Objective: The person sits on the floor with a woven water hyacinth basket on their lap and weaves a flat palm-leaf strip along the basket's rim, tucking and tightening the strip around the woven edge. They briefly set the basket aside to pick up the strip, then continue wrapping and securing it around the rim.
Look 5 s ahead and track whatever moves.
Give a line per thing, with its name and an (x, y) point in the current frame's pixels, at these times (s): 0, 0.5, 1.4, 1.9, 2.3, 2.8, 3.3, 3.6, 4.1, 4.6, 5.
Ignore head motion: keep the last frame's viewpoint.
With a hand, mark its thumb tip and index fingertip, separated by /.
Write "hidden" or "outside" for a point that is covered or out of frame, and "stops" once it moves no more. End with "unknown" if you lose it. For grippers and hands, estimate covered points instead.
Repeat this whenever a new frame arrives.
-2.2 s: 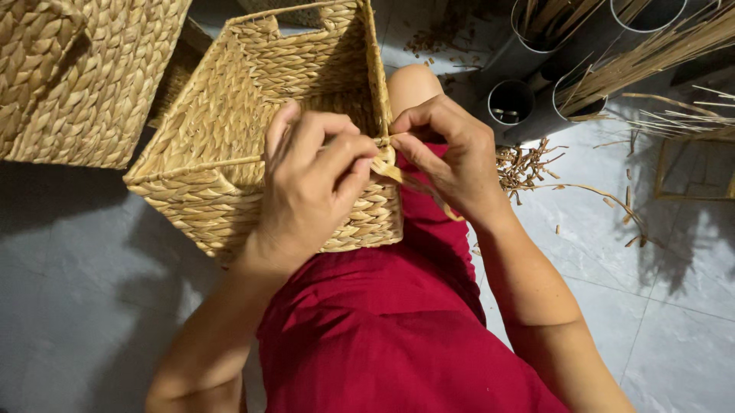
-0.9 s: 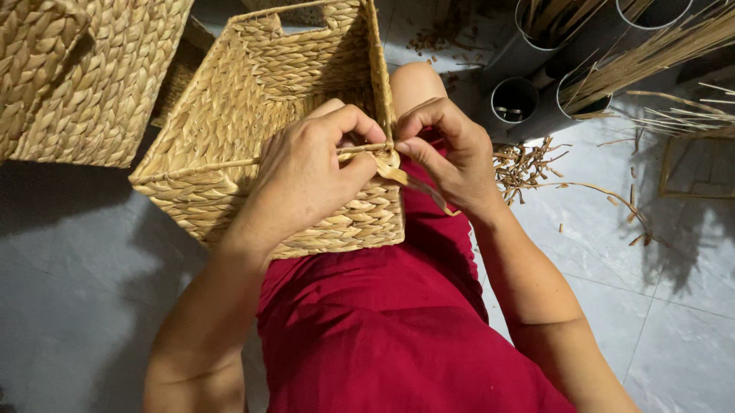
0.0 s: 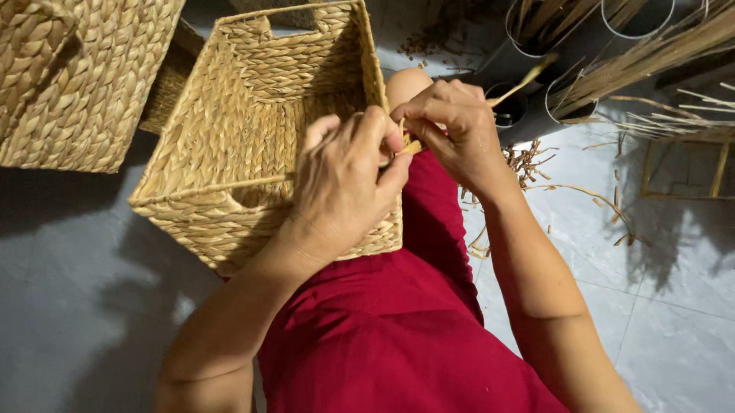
rectangular woven water hyacinth basket: (276, 135) (236, 158) (285, 112) (277, 113) (268, 109) (279, 106) (272, 103) (273, 103) (275, 104) (287, 102) (290, 104)
shorter flat palm-leaf strip: (488, 103) (312, 49) (241, 81) (227, 84) (219, 81) (205, 61) (199, 107) (191, 128) (192, 132) (193, 147) (203, 150)
longer flat palm-leaf strip: (389, 149) (336, 157) (296, 184) (291, 182) (287, 183) (287, 193) (281, 204) stops
left hand: (412, 154)/(396, 136) (182, 142)/(143, 142) (169, 122)/(157, 105) (167, 113)/(161, 110) (167, 110)/(160, 107) (192, 128)/(166, 113) (195, 134)/(160, 118) (197, 131)/(163, 123) (198, 130)/(163, 122) (200, 133)/(172, 120) (197, 136)/(176, 121)
right hand: (405, 121)/(401, 112) (471, 65)/(467, 53) (452, 66)/(469, 26) (273, 82)/(258, 71) (295, 101)/(283, 86) (221, 57)/(206, 43) (205, 111)/(169, 105) (206, 125)/(167, 110) (214, 135)/(173, 115) (201, 110)/(195, 111) (205, 119)/(204, 120)

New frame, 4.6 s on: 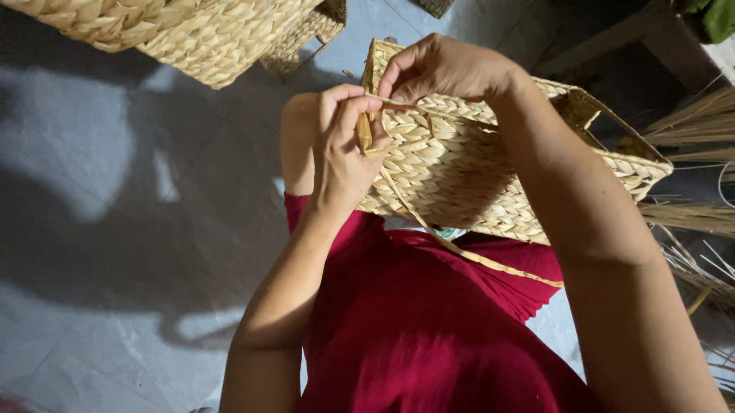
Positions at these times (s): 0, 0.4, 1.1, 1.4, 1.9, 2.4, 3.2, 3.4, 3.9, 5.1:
shorter flat palm-leaf strip: (365, 132) (373, 139) (377, 126) (376, 122) (410, 90) (400, 97) (404, 105) (412, 109) (427, 109) (383, 130)
left hand: (381, 124)/(373, 104) (379, 127)/(377, 108) (383, 133)/(367, 103) (385, 129)/(368, 103) (380, 122)/(367, 98) (370, 94)/(388, 82) (397, 114)/(397, 107) (397, 118)/(397, 109) (399, 112)/(395, 108) (389, 118)/(371, 110)
right hand: (392, 100)/(380, 95) (385, 107)/(379, 105) (413, 70)/(394, 50) (382, 112)/(368, 83) (425, 75)/(432, 74) (416, 103)/(410, 97) (407, 103)/(396, 101) (412, 109)/(403, 106) (403, 102)/(396, 107) (428, 48)/(423, 54)

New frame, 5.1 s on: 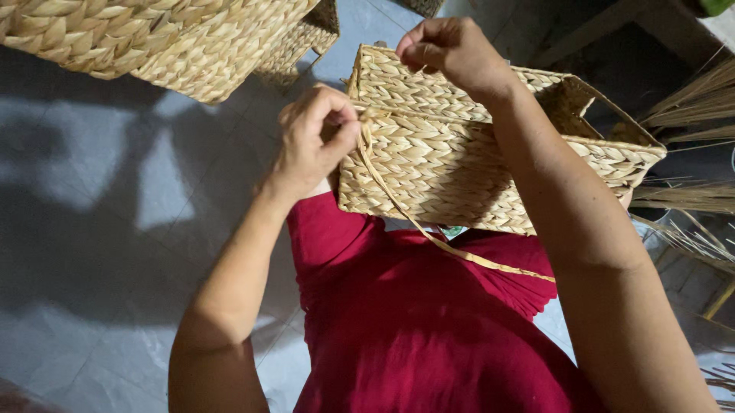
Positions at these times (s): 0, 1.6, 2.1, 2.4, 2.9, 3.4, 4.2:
shorter flat palm-leaf strip: (365, 133) (407, 181) (403, 173) (405, 173) (407, 176) (409, 178) (402, 174)
longer flat palm-leaf strip: (436, 241) (383, 120) (469, 82) (510, 60) (492, 175) (441, 184) (474, 125)
left hand: (370, 120)/(351, 114) (358, 112)/(373, 100) (379, 105)/(371, 98) (380, 107)/(374, 100) (372, 120)/(366, 113) stops
right hand: (408, 50)/(404, 56) (398, 128)/(401, 120) (483, 87)/(487, 71) unknown

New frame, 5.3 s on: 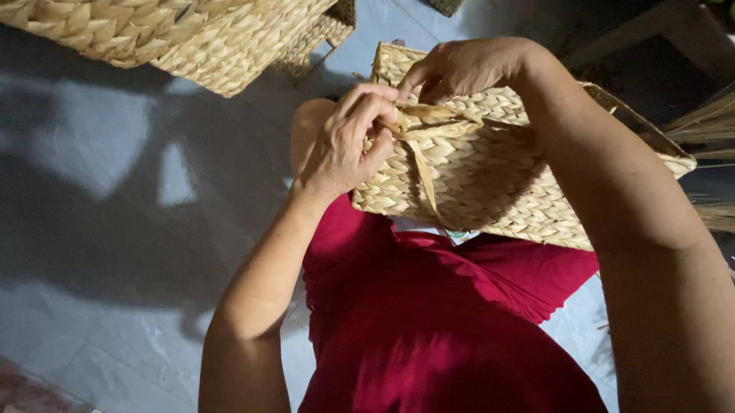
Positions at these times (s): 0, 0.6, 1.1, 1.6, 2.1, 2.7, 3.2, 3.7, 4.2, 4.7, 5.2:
shorter flat palm-leaf strip: (425, 180) (425, 177) (432, 172) (438, 177) (442, 182) (436, 182) (435, 183) (433, 183) (433, 182) (432, 181) (427, 179)
longer flat palm-leaf strip: (442, 118) (424, 103) (411, 92) (467, 76) (447, 88) (417, 87) (417, 88) (416, 98) (373, 125) (445, 149) (472, 127)
left hand: (380, 124)/(384, 120) (394, 123)/(386, 111) (389, 111)/(381, 96) (389, 92)/(398, 83) (395, 129)/(410, 117) (399, 140)/(414, 122) (409, 128)/(405, 121) (414, 119)/(403, 120) (341, 138)/(340, 145) (391, 103)/(403, 83) (394, 104)/(404, 101)

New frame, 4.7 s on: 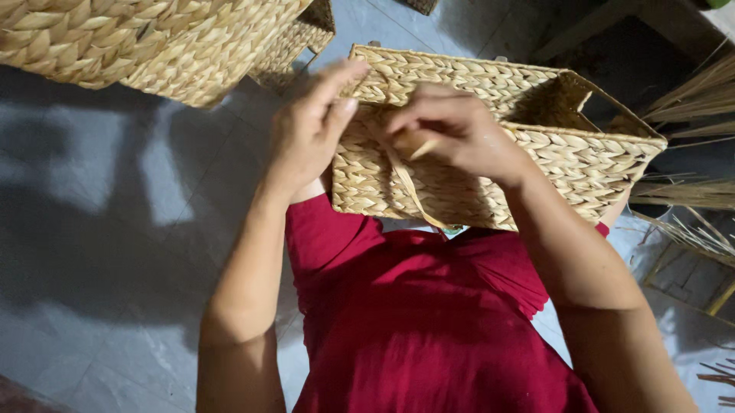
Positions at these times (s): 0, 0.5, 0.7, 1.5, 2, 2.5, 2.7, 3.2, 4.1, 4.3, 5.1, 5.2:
shorter flat palm-leaf strip: (404, 178) (404, 177) (403, 179) (408, 181) (408, 181) (409, 179) (410, 176) (418, 150) (441, 155) (442, 157) (397, 159) (396, 158)
longer flat palm-leaf strip: (416, 146) (442, 121) (454, 140) (467, 167) (484, 184) (515, 177) (513, 173) (570, 195) (560, 200) stops
left hand: (357, 103)/(367, 82) (364, 104)/(376, 101) (371, 109)/(379, 103) (375, 111)/(382, 111) (373, 107)/(376, 109) (368, 106)/(380, 110) (359, 84)/(381, 102) (383, 109)/(388, 104) (391, 121)/(387, 115) (389, 123)/(386, 113) (374, 95)/(387, 104) (375, 98)/(390, 102)
right hand: (407, 144)/(397, 130) (477, 138)/(483, 128) (493, 154)/(493, 136) (519, 185)/(511, 197) (561, 229)/(553, 235) (607, 221)/(599, 219) (576, 191)/(576, 183) (464, 182)/(454, 170) (424, 129)/(427, 116) (422, 126)/(428, 113) (411, 148)/(394, 113) (407, 146)/(393, 110)

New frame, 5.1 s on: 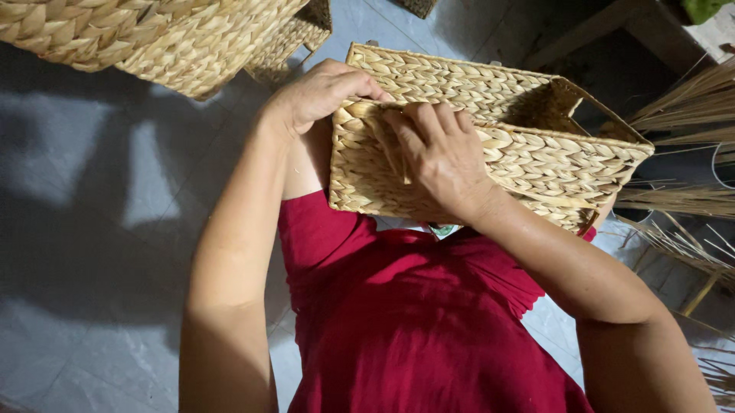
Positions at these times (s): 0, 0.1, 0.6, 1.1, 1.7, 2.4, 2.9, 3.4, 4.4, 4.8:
rectangular woven water hyacinth basket: (473, 141) (475, 142) (478, 143) (480, 143) (482, 143) (483, 144) (482, 145) (486, 144) stops
shorter flat palm-leaf strip: (393, 155) (392, 154) (399, 153) (401, 157) (404, 156) (403, 156) (408, 146) (399, 78) (433, 109) (426, 66)
longer flat palm-leaf strip: (551, 198) (551, 199) (535, 268) (497, 187) (499, 186) (502, 186) (500, 182) (503, 183) (513, 191) (523, 193)
left hand: (372, 91)/(385, 100) (372, 93)/(387, 99) (381, 104)/(393, 103) (380, 104)/(388, 106) (377, 69)/(388, 65) (389, 107)/(375, 81) (388, 110)/(375, 83) (373, 92)/(379, 92) (374, 91)/(387, 95) (381, 131)/(398, 111)
right hand: (407, 144)/(392, 109) (404, 142)/(391, 105) (423, 146)/(392, 102) (424, 105)/(404, 89) (401, 108)/(378, 96) (397, 111)/(381, 104) (385, 109)/(377, 108) (413, 36)/(414, 34) (462, 111)/(457, 107) (465, 71)/(463, 77)

